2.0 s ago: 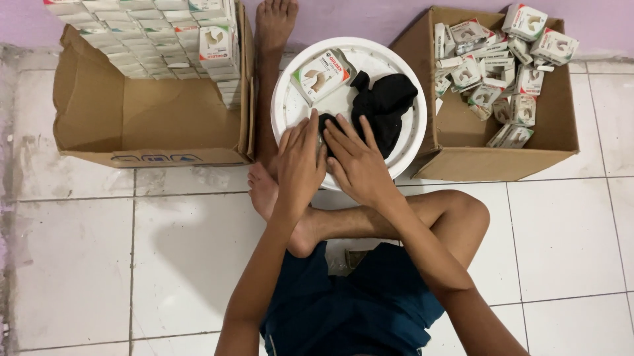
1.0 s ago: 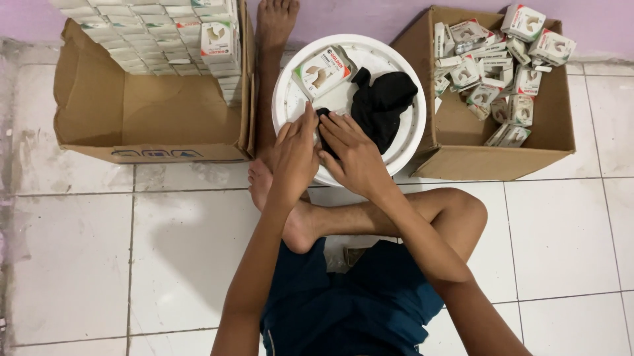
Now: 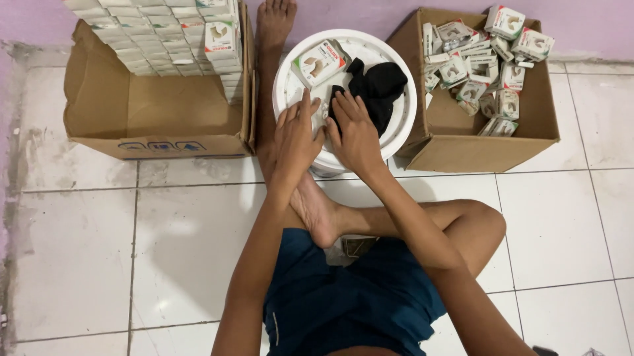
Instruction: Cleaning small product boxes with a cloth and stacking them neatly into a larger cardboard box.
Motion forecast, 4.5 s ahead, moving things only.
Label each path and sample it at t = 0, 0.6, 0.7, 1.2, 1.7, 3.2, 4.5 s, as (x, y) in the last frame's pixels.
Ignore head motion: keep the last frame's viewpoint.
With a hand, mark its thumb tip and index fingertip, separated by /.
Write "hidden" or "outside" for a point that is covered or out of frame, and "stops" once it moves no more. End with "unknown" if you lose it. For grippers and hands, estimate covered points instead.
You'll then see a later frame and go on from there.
clear plastic bag of white clips: (319, 115) (317, 115) (321, 112) (330, 114) (333, 118) (333, 115) (328, 127)
left hand: (323, 128)/(307, 89) (323, 129)/(305, 91) (324, 129)/(306, 91) (323, 126)/(309, 93) (320, 128)/(310, 95) (324, 127)/(317, 96) (319, 121)/(302, 108)
right hand: (327, 118)/(333, 100) (322, 127)/(323, 107) (326, 131)/(331, 109) (336, 147)/(334, 136) (340, 137)/(349, 112) (350, 120)/(343, 99) (338, 121)/(327, 103)

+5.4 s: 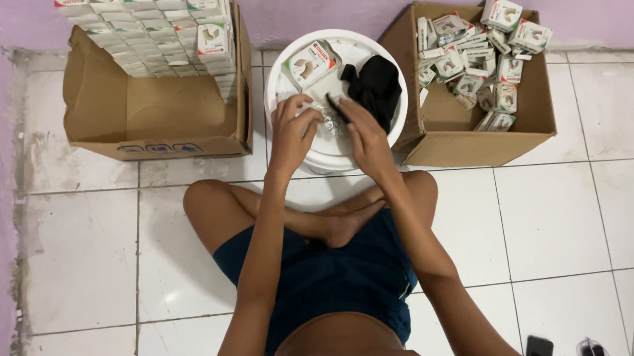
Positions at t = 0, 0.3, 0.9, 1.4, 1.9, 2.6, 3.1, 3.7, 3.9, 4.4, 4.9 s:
clear plastic bag of white clips: (329, 121) (316, 124) (312, 126) (314, 123) (318, 114) (327, 110) (317, 115) (320, 110) (316, 115) (319, 110) (332, 117)
left hand: (315, 120)/(321, 123) (320, 128)/(316, 114) (320, 132)/(314, 116) stops
right hand: (350, 121)/(338, 102) (328, 127)/(328, 108) (314, 130)/(311, 105) (310, 137)/(311, 107) (316, 145)/(323, 111) (313, 156)/(322, 125) (311, 141)/(320, 98) (308, 163)/(320, 118) (306, 139)/(318, 99) (307, 153)/(321, 110) (327, 167)/(334, 150)

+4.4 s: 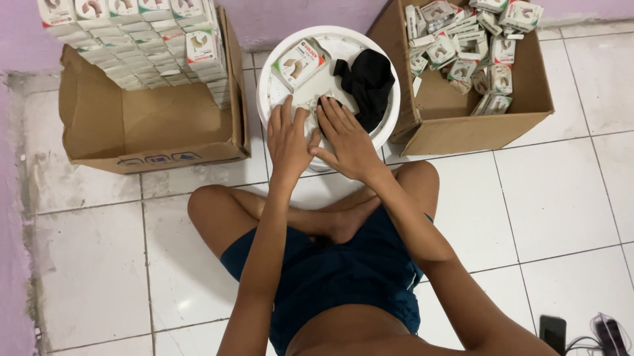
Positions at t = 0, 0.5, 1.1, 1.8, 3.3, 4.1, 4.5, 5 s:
black cloth: (367, 86) (371, 98) (380, 106) (375, 103) (371, 97) (369, 89) stops
clear plastic bag of white clips: (314, 109) (327, 114) (323, 115) (314, 117) (312, 123) (313, 117) (314, 115) (312, 124)
right hand: (306, 152)/(316, 109) (327, 164)/(332, 148) (336, 101)/(334, 77) (319, 125)/(327, 99) (317, 115)/(312, 101) (325, 125)/(313, 104) (326, 125)/(319, 102) (312, 127)/(319, 95)

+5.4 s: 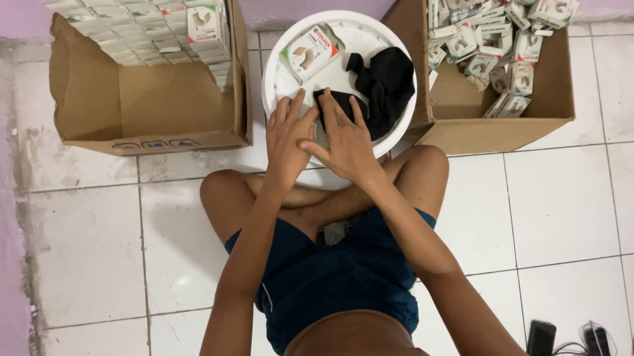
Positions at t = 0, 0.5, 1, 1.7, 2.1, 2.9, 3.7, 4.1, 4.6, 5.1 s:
black cloth: (382, 92) (379, 102) (396, 93) (412, 119) stops
small white product box with red and green print: (310, 52) (310, 52) (310, 52) (308, 56) (316, 68) (312, 71) (303, 63) stops
clear plastic bag of white clips: (314, 129) (336, 108) (329, 105) (306, 111) (295, 43) (357, 32) (353, 75) (347, 71) (344, 67) (349, 57)
left hand: (308, 126)/(315, 115) (319, 124)/(316, 112) (331, 126)/(311, 117) (318, 115)/(297, 109) (298, 56)/(283, 52) (338, 75)/(324, 57) (330, 79)/(333, 72) (333, 79)/(335, 81) (336, 82)/(337, 85) (338, 83)/(339, 86)
right hand: (294, 147)/(325, 92) (311, 188)/(326, 117) (334, 115)/(362, 84) (311, 55)/(312, 40) (344, 51)/(336, 27) (381, 35)/(375, 25) (369, 55)/(355, 59) (366, 51)/(352, 55) (356, 54)/(347, 53) (354, 51)/(357, 40)

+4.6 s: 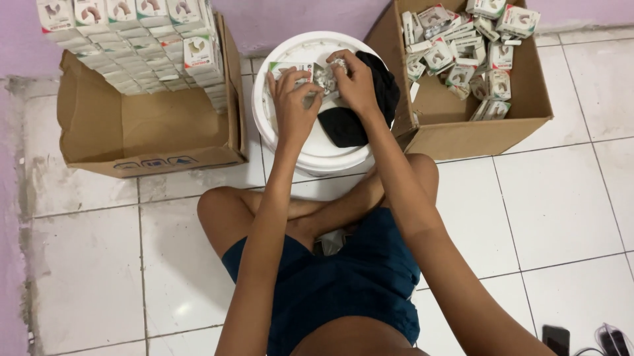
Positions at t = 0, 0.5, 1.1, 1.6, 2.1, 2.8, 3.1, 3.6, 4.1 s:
small white product box with red and green print: (292, 77) (291, 74) (292, 74) (291, 73) (296, 75) (295, 83) (294, 83) (295, 85) (303, 93)
clear plastic bag of white clips: (327, 77) (331, 68) (330, 66) (329, 66) (328, 78) (321, 88) (314, 86) (318, 82) hidden
left hand: (320, 91)/(322, 94) (322, 92)/(323, 95) (323, 91)/(323, 90) (323, 89)/(323, 90) (298, 93)/(300, 65) (314, 105)/(298, 63) (312, 103)/(293, 62) (314, 104)/(290, 62) (318, 111)/(296, 74)
right hand: (337, 65)/(328, 64) (335, 63)/(337, 54) (327, 69)/(334, 53) (325, 76)/(334, 57) (322, 84)/(324, 71) (316, 93)/(314, 82) (323, 89)/(312, 85) (328, 86)/(327, 63) (318, 91)/(319, 66)

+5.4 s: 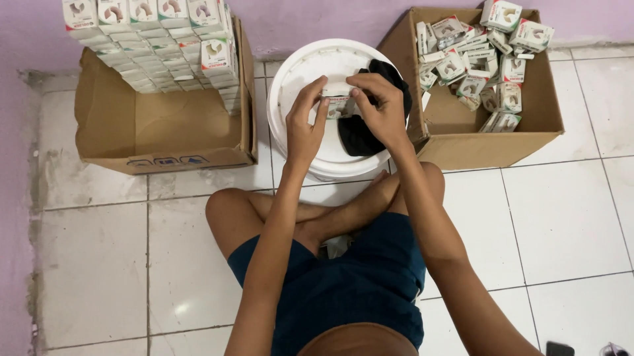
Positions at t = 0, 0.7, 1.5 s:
small white product box with red and green print: (338, 101) (339, 92) (316, 77)
left hand: (325, 99)/(326, 79) (327, 81)/(331, 62) (309, 107)/(323, 80)
right hand: (355, 88)/(347, 78) (351, 81)/(356, 59) (321, 100)/(313, 73)

